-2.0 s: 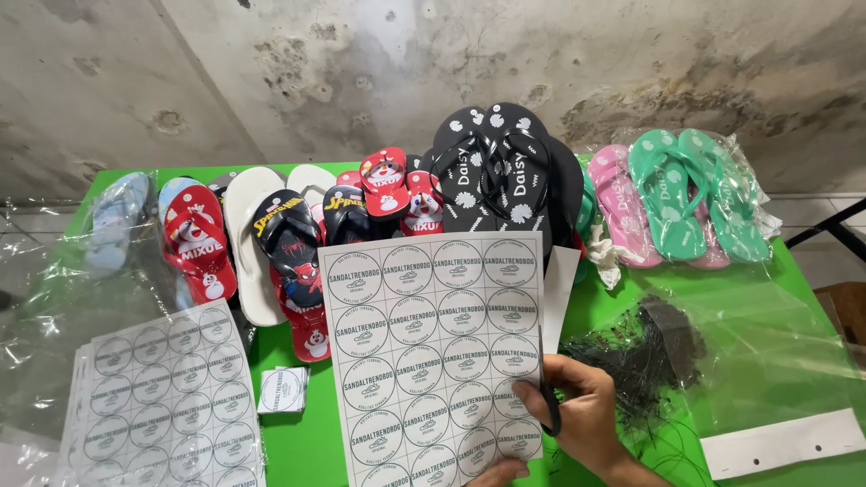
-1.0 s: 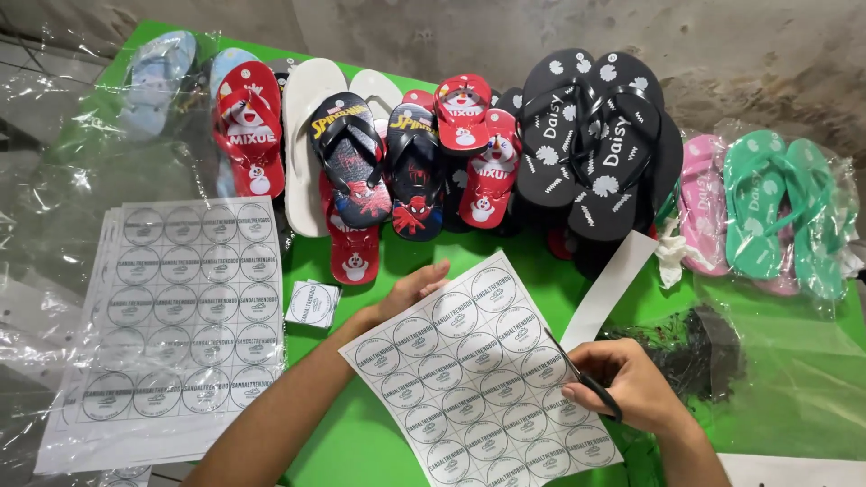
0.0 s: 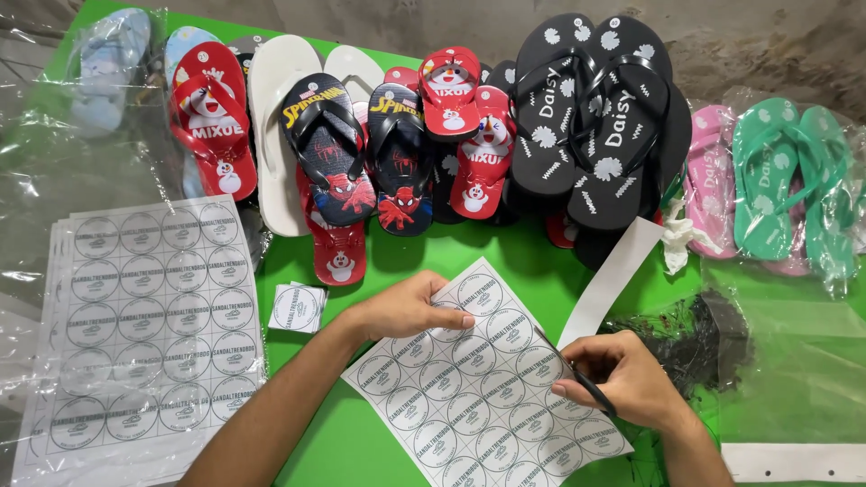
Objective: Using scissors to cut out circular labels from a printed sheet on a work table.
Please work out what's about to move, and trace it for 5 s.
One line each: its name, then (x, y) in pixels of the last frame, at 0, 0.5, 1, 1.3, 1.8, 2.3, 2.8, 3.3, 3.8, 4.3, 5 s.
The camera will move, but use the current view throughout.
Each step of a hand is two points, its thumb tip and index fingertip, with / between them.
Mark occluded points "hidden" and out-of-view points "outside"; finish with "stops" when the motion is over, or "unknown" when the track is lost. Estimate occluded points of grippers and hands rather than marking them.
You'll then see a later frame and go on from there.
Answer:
left hand: (474, 325)/(466, 334) (474, 327)/(458, 335) (475, 328)/(450, 334) (475, 327)/(454, 335) (475, 327)/(452, 335) (476, 329)/(451, 336) (476, 330)/(448, 335) (476, 329)/(448, 334) (477, 331)/(456, 339) (476, 332)/(469, 341) (476, 335)/(469, 344)

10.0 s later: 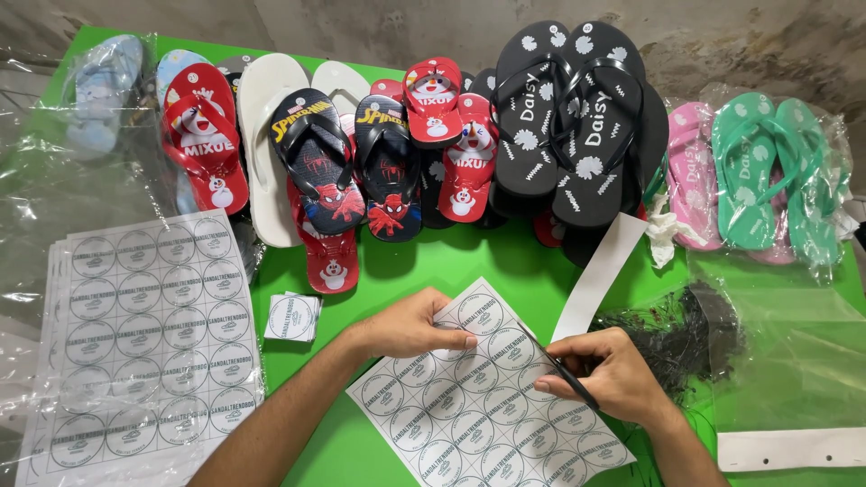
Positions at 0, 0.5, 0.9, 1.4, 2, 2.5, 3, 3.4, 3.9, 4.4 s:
left hand: (476, 344)/(462, 353) (478, 347)/(468, 357) (478, 347)/(467, 356) (479, 347)/(471, 357) (480, 348)/(463, 359) (481, 351)/(470, 363) stops

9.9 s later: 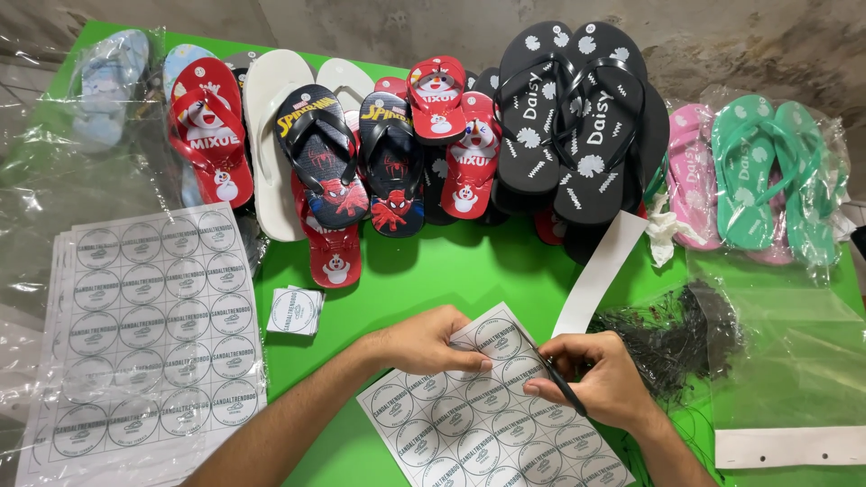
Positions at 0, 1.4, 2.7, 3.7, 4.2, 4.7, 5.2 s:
left hand: (489, 368)/(483, 375) (495, 348)/(468, 369) (496, 353)/(461, 368) (496, 356)/(467, 372) (497, 356)/(455, 363) (497, 358)/(454, 364) (497, 359)/(465, 373)

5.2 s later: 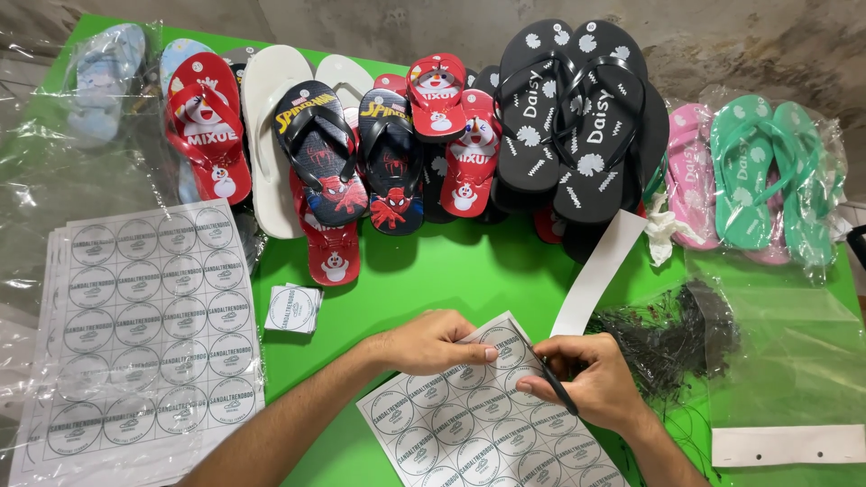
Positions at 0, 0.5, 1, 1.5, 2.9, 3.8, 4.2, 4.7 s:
printed sheet of circular labels: (495, 423) (498, 420) (499, 421) (499, 422) (494, 425) (548, 316) (529, 327) (520, 327)
black-handled scissors: (543, 367) (548, 365) (549, 368) (548, 367) (552, 360) (689, 304) stops
left hand: (497, 357)/(464, 371) (498, 328)/(461, 344) (497, 327)/(471, 354) (498, 329)/(462, 348) (498, 332)/(456, 346) (474, 346)/(510, 326) (444, 320)/(462, 347) (431, 291)/(482, 320)
right hand: (520, 389)/(530, 366) (523, 386)/(530, 365) (522, 386)/(530, 370) (522, 387)/(532, 368) (522, 378)/(532, 352) (654, 295)/(676, 291) stops

